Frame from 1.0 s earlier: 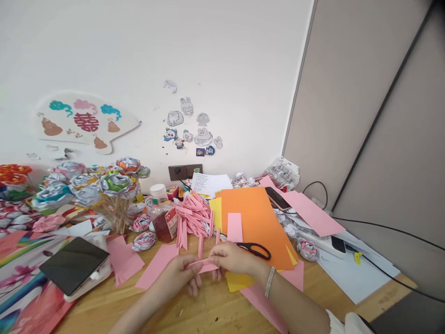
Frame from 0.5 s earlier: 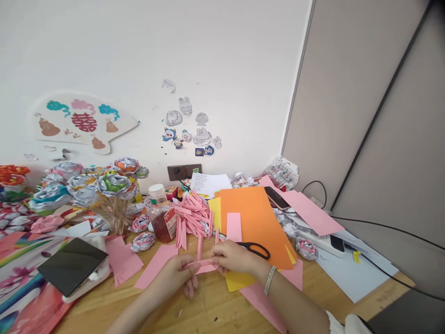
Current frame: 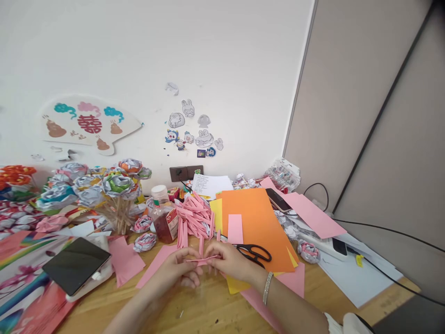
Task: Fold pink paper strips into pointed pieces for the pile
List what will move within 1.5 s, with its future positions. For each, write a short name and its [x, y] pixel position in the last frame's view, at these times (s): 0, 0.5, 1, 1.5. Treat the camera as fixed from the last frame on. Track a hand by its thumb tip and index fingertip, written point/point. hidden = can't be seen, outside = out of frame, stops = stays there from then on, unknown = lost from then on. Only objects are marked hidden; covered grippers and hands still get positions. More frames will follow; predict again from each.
left hand: [201, 262]/[199, 260] [205, 261]/[203, 254] [199, 251]/[192, 258] [198, 254]/[184, 278]
right hand: [206, 261]/[206, 262] [204, 260]/[206, 257] [208, 257]/[215, 262] [208, 264]/[216, 274]

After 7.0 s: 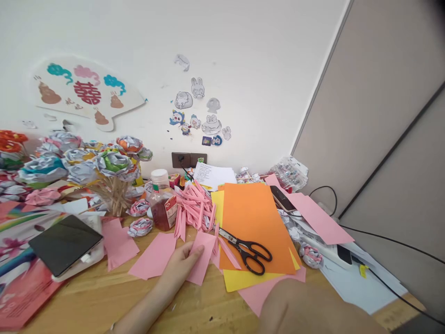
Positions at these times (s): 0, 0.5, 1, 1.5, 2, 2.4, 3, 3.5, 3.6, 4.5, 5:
pink paper rectangle: [200, 258] [200, 259] [200, 257] [201, 261] [200, 267] [201, 268] [204, 259] [203, 264] [202, 267] stops
left hand: [206, 245]/[204, 255] [206, 246]/[205, 256] [204, 244]/[204, 255] [208, 247]/[210, 254] [210, 249]/[211, 261] [213, 252]/[209, 268] [211, 251]/[208, 267] [213, 251]/[210, 269] [213, 252]/[212, 265] stops

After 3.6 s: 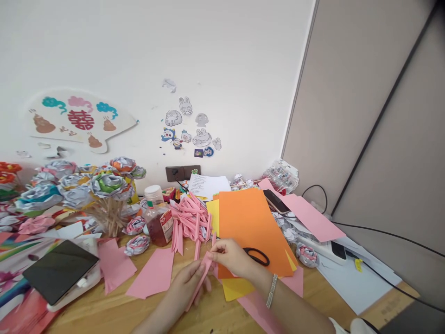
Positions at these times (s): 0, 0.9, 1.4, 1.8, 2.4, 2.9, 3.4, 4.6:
pink paper rectangle: [200, 279] [199, 281] [199, 281] [200, 281] [198, 286] [204, 275] [204, 270] [205, 269]
left hand: [210, 262]/[211, 275] [209, 262]/[206, 276] [210, 261]/[207, 275] [211, 264]/[207, 276] [210, 285]/[204, 289] [209, 305]/[202, 306] [214, 291]/[205, 295] [213, 290]/[204, 294]
right hand: [207, 255]/[210, 262] [208, 255]/[213, 261] [208, 257]/[212, 265] [209, 254]/[214, 260] [209, 256]/[214, 262] [210, 254]/[211, 262] [275, 205]/[273, 197] [247, 219]/[241, 213]

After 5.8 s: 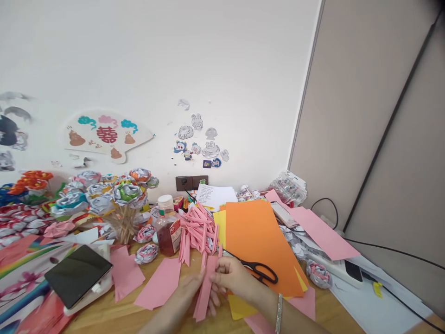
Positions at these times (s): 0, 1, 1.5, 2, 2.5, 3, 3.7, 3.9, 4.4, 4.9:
pink paper rectangle: [205, 289] [208, 272] [205, 269] [204, 273] [203, 277] [207, 283] [207, 291] [215, 296] [207, 295] [213, 301]
left hand: [210, 265]/[219, 294] [210, 269]/[210, 283] [208, 270]/[209, 275] unknown
right hand: [209, 275]/[215, 280] [214, 258]/[210, 275] [214, 255]/[208, 273] [211, 263]/[208, 276] [212, 268]/[205, 280] [211, 264]/[216, 278] [215, 266]/[219, 279] [218, 269]/[213, 276] [212, 280]/[201, 263] [213, 272]/[212, 278]

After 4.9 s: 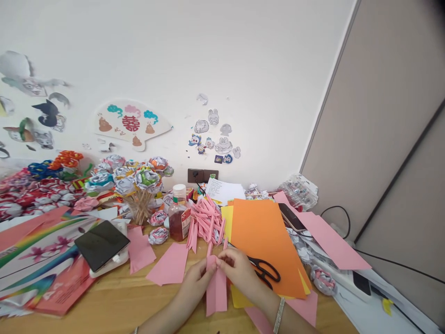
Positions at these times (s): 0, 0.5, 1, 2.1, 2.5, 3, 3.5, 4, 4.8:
pink paper rectangle: [216, 287] [219, 291] [218, 293] [218, 287] [220, 288] [220, 293] stops
left hand: [218, 262]/[219, 272] [220, 266]/[221, 275] [219, 266]/[218, 276] [211, 251]/[214, 263] [217, 257]/[216, 267] [219, 260]/[216, 268] [218, 261]/[214, 271] [218, 260]/[208, 273] [218, 261]/[213, 273]
right hand: [218, 260]/[216, 266] [220, 260]/[220, 266] [218, 262]/[219, 269] [220, 262]/[223, 269] [220, 260]/[225, 267] [219, 263]/[224, 269] [220, 264]/[223, 270] [219, 266]/[223, 271] [217, 266]/[226, 274]

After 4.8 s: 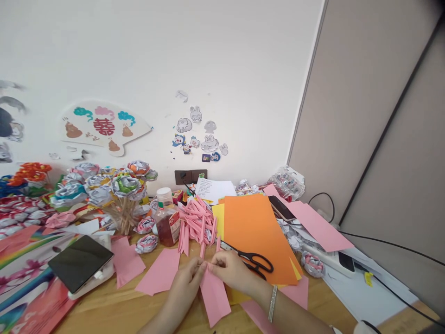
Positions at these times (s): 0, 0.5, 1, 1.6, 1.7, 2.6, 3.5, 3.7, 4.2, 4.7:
pink paper rectangle: [214, 295] [210, 296] [206, 269] [204, 254] [210, 261] [207, 278] [203, 289] [204, 288] [204, 291] [203, 297]
left hand: [210, 263]/[206, 276] [207, 263]/[205, 271] [197, 254]/[193, 265] [204, 259]/[198, 268] [208, 264]/[198, 273] [208, 261]/[210, 265] [206, 259]/[203, 273] stops
right hand: [210, 268]/[220, 275] [211, 269]/[223, 274] [213, 264]/[221, 270] [218, 246]/[215, 245] [216, 250]/[216, 252] [211, 261]/[202, 251] [206, 264]/[214, 273] [205, 263]/[214, 272] [205, 263]/[215, 273] [206, 267]/[217, 275]

